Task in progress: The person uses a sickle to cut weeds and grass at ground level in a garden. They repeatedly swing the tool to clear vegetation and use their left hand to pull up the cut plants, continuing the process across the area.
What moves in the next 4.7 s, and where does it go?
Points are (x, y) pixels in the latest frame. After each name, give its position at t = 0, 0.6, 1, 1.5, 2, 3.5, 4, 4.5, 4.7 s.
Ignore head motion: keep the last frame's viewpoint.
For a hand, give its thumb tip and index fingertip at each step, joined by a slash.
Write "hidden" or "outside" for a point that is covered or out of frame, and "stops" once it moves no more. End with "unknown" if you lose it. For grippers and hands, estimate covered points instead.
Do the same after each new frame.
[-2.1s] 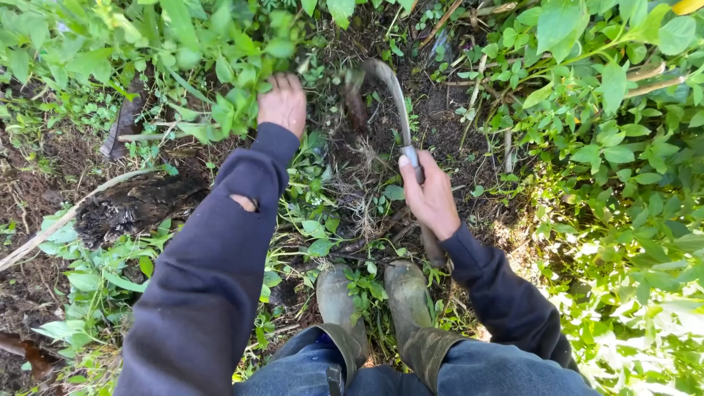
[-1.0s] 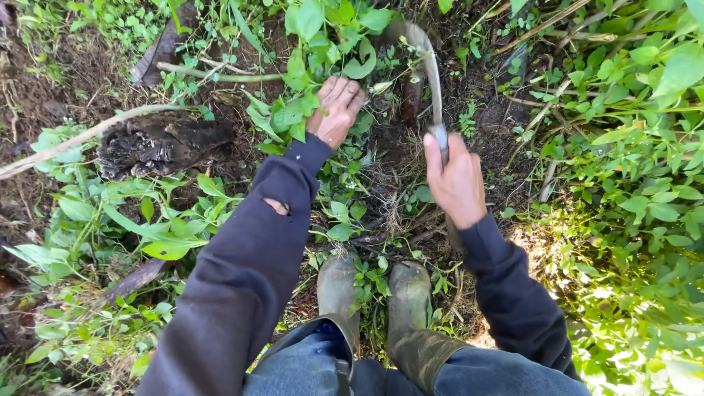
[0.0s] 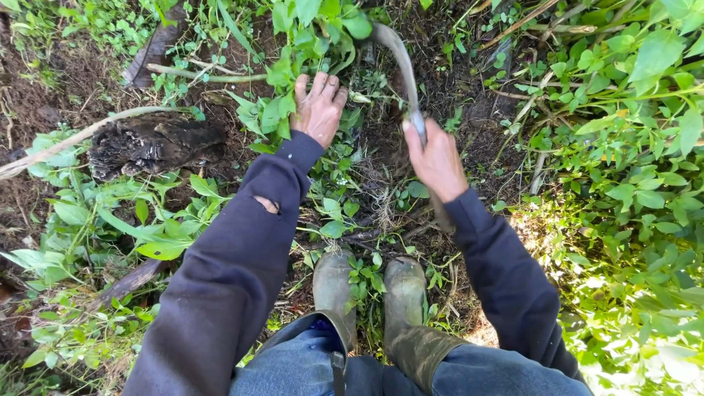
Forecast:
curved sickle with wooden handle: (416, 116) (438, 155) (434, 172) (453, 88) (452, 88) (396, 112) (413, 116) (422, 162) (423, 182)
large bunch of leafy weeds and stalks: (303, 55) (310, 61) (307, 60) (310, 53) (296, 46) (299, 45) (301, 67) (308, 80) (296, 99)
left hand: (337, 102)/(342, 95) (355, 111)/(353, 110) (359, 119)/(355, 117) (371, 88)/(382, 74) (347, 59)/(348, 45) (341, 76)/(345, 52) (338, 88)/(345, 59) (337, 138)/(341, 118) (332, 175)/(333, 154)
right hand: (409, 127)/(413, 142) (424, 167)/(426, 186) (427, 187)/(428, 204) (441, 102)/(439, 119) (436, 104)/(433, 115) (391, 118)/(403, 128) (407, 132)/(416, 149) (417, 177)/(419, 189) (412, 198)/(418, 210)

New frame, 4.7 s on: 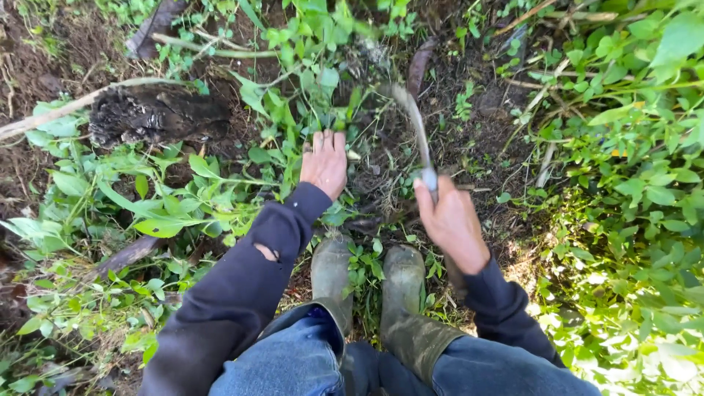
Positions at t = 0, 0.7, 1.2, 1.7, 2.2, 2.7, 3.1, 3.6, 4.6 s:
curved sickle with wooden handle: (428, 171) (424, 128) (422, 120) (393, 125) (394, 129) (403, 108) (408, 135) (414, 146) (440, 171)
large bunch of leafy weeds and stalks: (303, 82) (299, 64) (311, 50) (311, 57) (308, 59) (322, 48) (314, 67) (316, 117) (320, 151)
left hand: (336, 162)/(338, 141) (352, 93)/(364, 62) (325, 83)/(325, 63) (322, 101)/(326, 96) (314, 112)/(319, 109) (320, 85)/(320, 77) (315, 101)/(315, 87) (314, 114)/(319, 102) (331, 179)/(332, 160)
right hand: (416, 186)/(421, 200) (414, 154)/(421, 160) (411, 142)/(410, 146) (386, 145)/(396, 153) (384, 152)/(395, 162) (394, 137)/(406, 144) (397, 154)/(404, 169) (395, 172)/(416, 182) (432, 186)/(435, 201)

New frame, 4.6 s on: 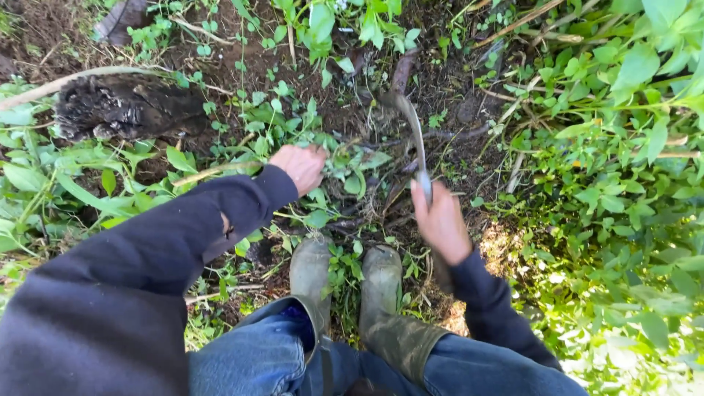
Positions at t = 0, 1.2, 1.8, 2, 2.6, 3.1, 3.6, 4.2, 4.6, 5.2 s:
curved sickle with wooden handle: (422, 174) (429, 208) (482, 235) (432, 244) (452, 267) (421, 263) (385, 256) (373, 236) (365, 258) (353, 252)
large bunch of leafy weeds and stalks: (303, 148) (293, 163) (296, 207) (286, 212) (284, 259) (257, 263) (230, 256) (209, 289) (215, 269) (203, 258)
left hand: (313, 177)/(315, 158) (365, 158)/(369, 151) (360, 192)/(364, 185) (356, 192)/(360, 185) (355, 265)/(354, 222) (335, 253)/(337, 246) (320, 262)/(323, 246) (293, 267)/(238, 273) (307, 245)/(257, 238) (300, 233)/(260, 231)
right hand: (415, 188)/(417, 203) (425, 215)/(427, 229) (457, 251)/(453, 254) (429, 254)/(426, 255) (437, 280)/(433, 289) (404, 282)/(410, 289) (374, 274)/(388, 281) (365, 246)/(377, 249) (361, 267)/(370, 282) (344, 261)/(357, 278)

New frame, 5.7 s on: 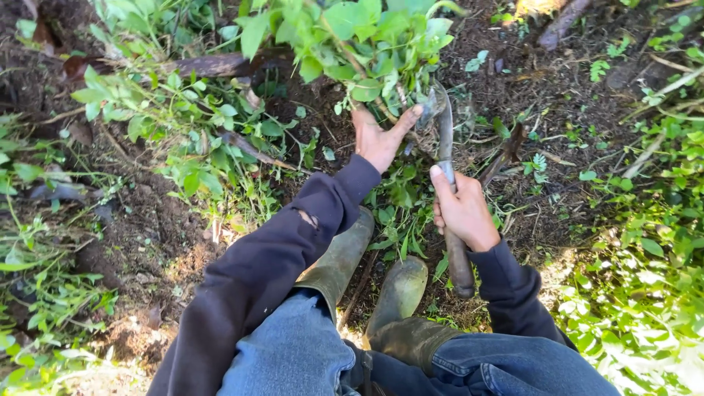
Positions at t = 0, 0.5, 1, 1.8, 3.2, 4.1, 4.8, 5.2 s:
curved sickle with wooden handle: (445, 164) (489, 128) (419, 191) (280, 111) (579, 166) (690, 226) (672, 207) (645, 203)
large bunch of leafy weeds and stalks: (363, 46) (351, 59) (350, 56) (211, 52) (220, 18) stops
left hand: (421, 109)/(368, 88) (422, 108)/(353, 113) (367, 106)/(325, 98) (240, 84)/(193, 64) (471, 155)/(481, 134) (611, 142)/(639, 132) (585, 121)/(587, 112) (583, 115)/(579, 114)
right hand: (436, 169)/(435, 198) (481, 138)/(489, 151) (413, 195)/(417, 220) (275, 118)/(290, 139) (558, 177)/(563, 181) (659, 227)/(668, 230) (660, 210)/(639, 211) (640, 199)/(615, 206)

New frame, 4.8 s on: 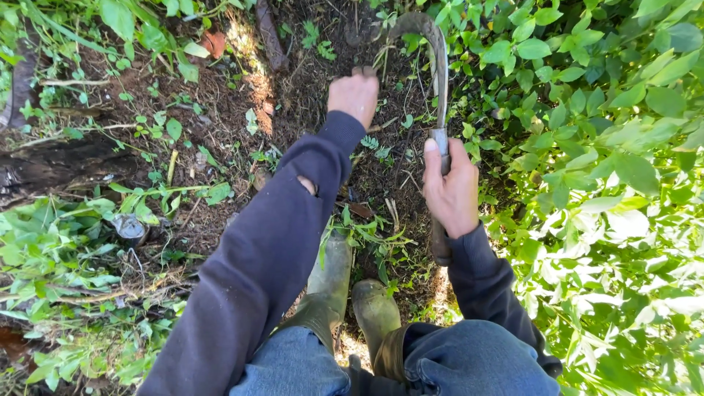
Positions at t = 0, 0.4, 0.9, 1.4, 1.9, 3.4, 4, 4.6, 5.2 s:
curved sickle with wooden handle: (440, 132) (429, 139) (419, 148) (417, 169) (367, 103) (312, 224) (370, 292) (314, 311) (280, 332)
small bunch of grass and weed sprigs: (372, 236) (372, 236) (372, 236) (372, 236) (372, 236) (382, 198) (353, 194) (325, 191) (288, 179)
left hand: (368, 86)/(362, 78) (362, 83)/(359, 85) (354, 101)/(357, 95) (360, 141)/(362, 133) (335, 112)/(342, 95) (302, 214)/(314, 197) unknown
right hand: (429, 146)/(426, 152) (418, 143)/(416, 156) (407, 162)/(410, 177) (404, 184)/(414, 202) (360, 122)/(366, 132) (299, 237)/(313, 245) (355, 305)/(359, 309) (307, 323)/(312, 321) (270, 346)/(276, 348)

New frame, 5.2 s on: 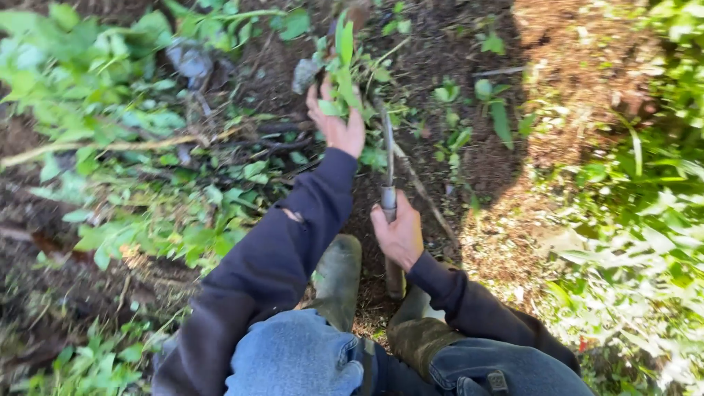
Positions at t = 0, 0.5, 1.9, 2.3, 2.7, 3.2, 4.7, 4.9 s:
curved sickle with wooden handle: (388, 189) (239, 168) outside outside outside outside outside outside
small bunch of grass and weed sprigs: (347, 77) (69, 94) hidden hidden hidden hidden hidden hidden
left hand: (355, 93)/(326, 75) (131, 66)/(102, 58) (366, 39)/(365, 19) (377, 11)/outside outside outside outside outside
right hand: (376, 207)/(383, 210) (244, 195)/(260, 197) outside outside outside outside outside outside

